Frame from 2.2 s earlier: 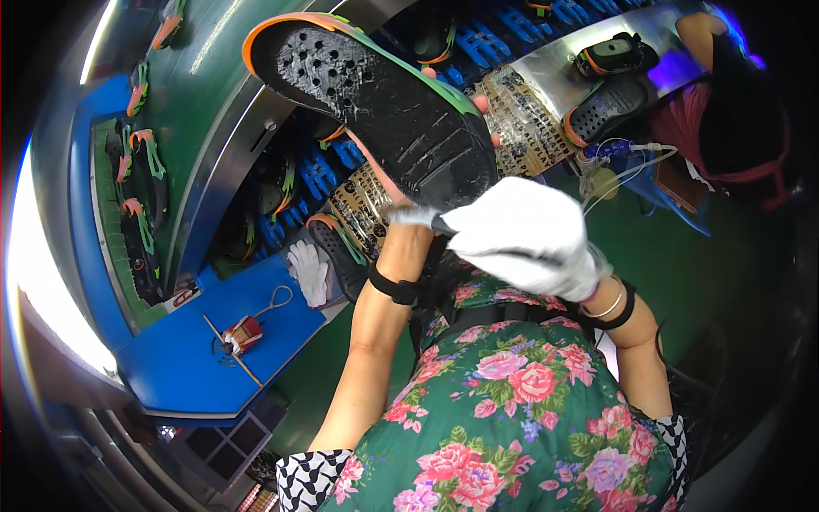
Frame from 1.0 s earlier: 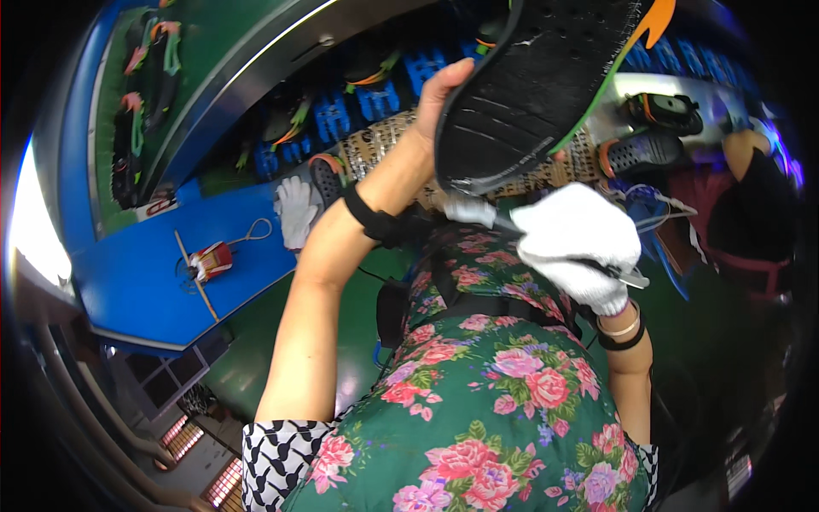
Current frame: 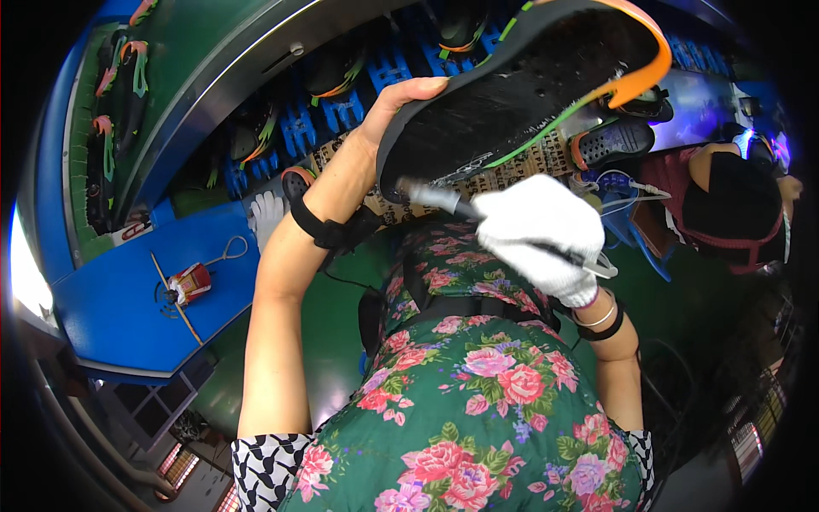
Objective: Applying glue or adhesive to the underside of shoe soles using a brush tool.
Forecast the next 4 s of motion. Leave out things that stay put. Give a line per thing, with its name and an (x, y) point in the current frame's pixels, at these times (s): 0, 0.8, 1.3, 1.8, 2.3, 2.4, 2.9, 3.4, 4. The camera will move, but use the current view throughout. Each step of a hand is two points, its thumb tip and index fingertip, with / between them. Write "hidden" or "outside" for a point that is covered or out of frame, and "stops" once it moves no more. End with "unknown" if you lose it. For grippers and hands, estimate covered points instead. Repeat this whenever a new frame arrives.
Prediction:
black sole with orange and green trim: (518, 102) (368, 116) outside stops
glue brush with feed tube: (467, 209) (513, 203) (518, 194) (486, 189) (449, 165) (450, 162) (434, 150) (425, 149) (465, 156)
black shoe upper on a last: hidden (241, 151) (241, 151) (241, 151) (241, 151) (241, 151) (240, 150) (242, 153) (281, 135)
left hand: (427, 79)/(474, 94) (275, 187)/(409, 133) outside (310, 211)/(324, 198) (261, 224)/(268, 209) (242, 214)/(248, 200) (237, 160)/(225, 157) (245, 165)/(233, 162) (290, 105)/(263, 88)
right hand: (492, 238)/(489, 226) (533, 223)/(539, 210) (535, 207)/(534, 185) (501, 195)/(499, 183) (461, 167)/(463, 155) (460, 160)/(463, 150) (440, 147)/(443, 136) (430, 146)/(436, 137) (472, 155)/(479, 145)

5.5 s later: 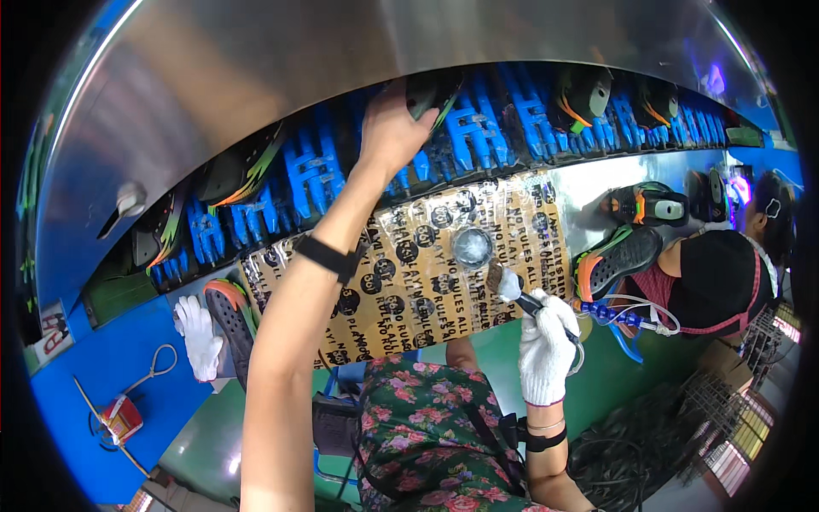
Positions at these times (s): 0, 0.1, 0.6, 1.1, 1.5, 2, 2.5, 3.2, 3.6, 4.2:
glue brush with feed tube: (526, 302) (522, 300) (515, 291) (543, 290) (548, 308) (566, 338) (606, 327) (647, 307) (639, 304) (633, 296)
black shoe upper on a last: (430, 95) (441, 104) (413, 101) (392, 102) (413, 97) (461, 110) stops
left hand: (448, 119)/(420, 68) (444, 125)/(421, 76) (413, 123)/(388, 77) (391, 117)/(363, 80) (417, 125)/(370, 70) unknown
right hand: (545, 314)/(550, 300) (540, 312)/(546, 298) (533, 307)/(536, 290) (552, 307)/(555, 293) (562, 323)/(560, 305) (575, 350)/(578, 332) (613, 341)/(614, 323) (650, 321)/(646, 302) (641, 312)/(637, 293) (635, 308)/(629, 293)

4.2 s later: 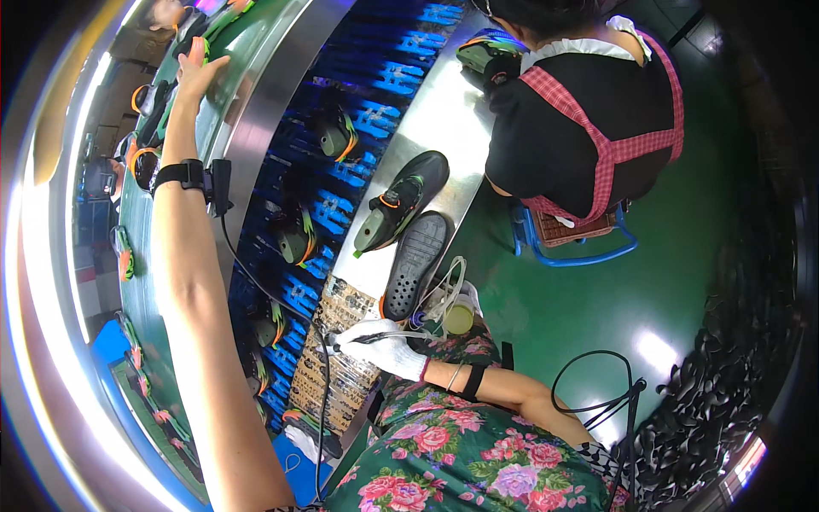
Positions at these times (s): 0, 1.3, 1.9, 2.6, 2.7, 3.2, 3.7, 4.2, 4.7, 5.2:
glue brush with feed tube: (348, 340) (335, 360) (337, 346) (348, 320) (348, 319) (356, 300) (297, 361) (272, 408) (242, 423) (239, 422)
black sole with orange and green trim: (189, 41) (232, 135) (213, 105) hidden hidden hidden hidden hidden hidden hidden
black sole with orange and green trim: (416, 265) (416, 265) (416, 265) (447, 249) (446, 250) (325, 390) (328, 378) (300, 403) (288, 407) (295, 405)
left hand: (225, 57)/(176, 57) (297, 236)/(292, 225) (337, 195)/(333, 173) (430, 266)/(423, 246) (435, 264)/(429, 242) (331, 425)/(329, 380) (328, 396)/(331, 360) (279, 415)/(290, 385) (275, 426)/(272, 396) (280, 425)/(278, 389)
right hand: (346, 349)/(342, 342) (337, 362)/(333, 358) (337, 349)/(335, 346) (352, 356)/(353, 357) (356, 351)/(357, 352) (360, 296)/(356, 288) (303, 362)/(291, 348) (282, 413)/(269, 405) (259, 427)/(247, 430) (262, 434)/(248, 435)

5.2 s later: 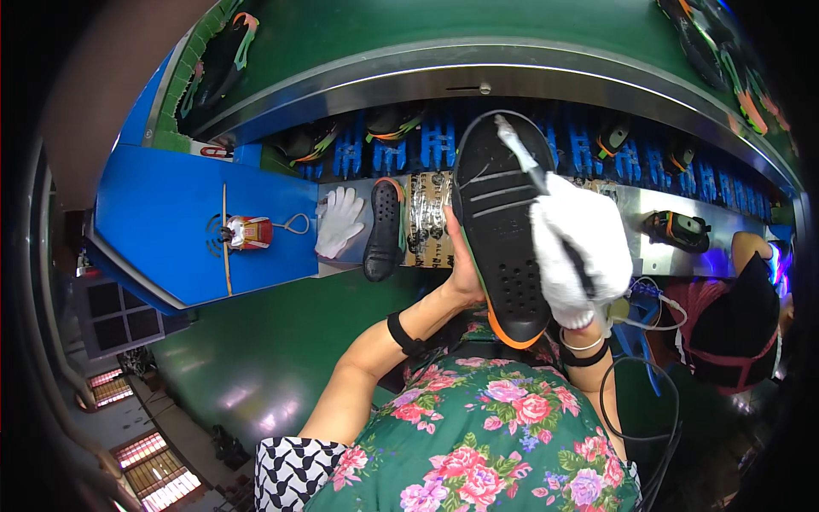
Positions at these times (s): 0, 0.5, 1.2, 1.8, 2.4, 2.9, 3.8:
glue brush with feed tube: (536, 175) (497, 218) (514, 235) (505, 250) (511, 245) (523, 241) (532, 244)
black sole with orange and green trim: (504, 224) (492, 182) (477, 173) (490, 158) (467, 137) (474, 129) (477, 120)
left hand: (437, 209)/(514, 191) (430, 205)/(496, 185) (421, 186)/(503, 178) (441, 163)/(519, 176) (391, 146)/(507, 151) (413, 138)/(511, 145) (418, 120)/(518, 140)
right hand: (525, 221)/(535, 203) (520, 268)/(525, 244) (530, 267)/(533, 242) (520, 275)/(521, 259) (522, 279)/(527, 266) (534, 268)/(539, 259) (541, 272)/(547, 263)

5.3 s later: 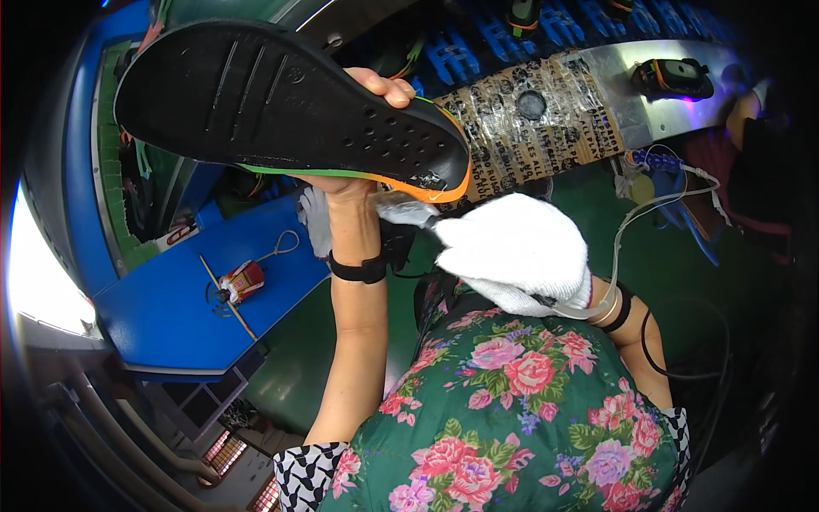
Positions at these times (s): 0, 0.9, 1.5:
glue brush with feed tube: (433, 223) (474, 199) (451, 240)
black sole with orange and green trim: (292, 113) (293, 112) (389, 103)
left hand: (258, 150)/(363, 84) (280, 145)/(380, 92) (271, 94)/(439, 60)
right hand: (463, 266)/(442, 257) (494, 239)/(483, 222) (485, 267)/(470, 253)

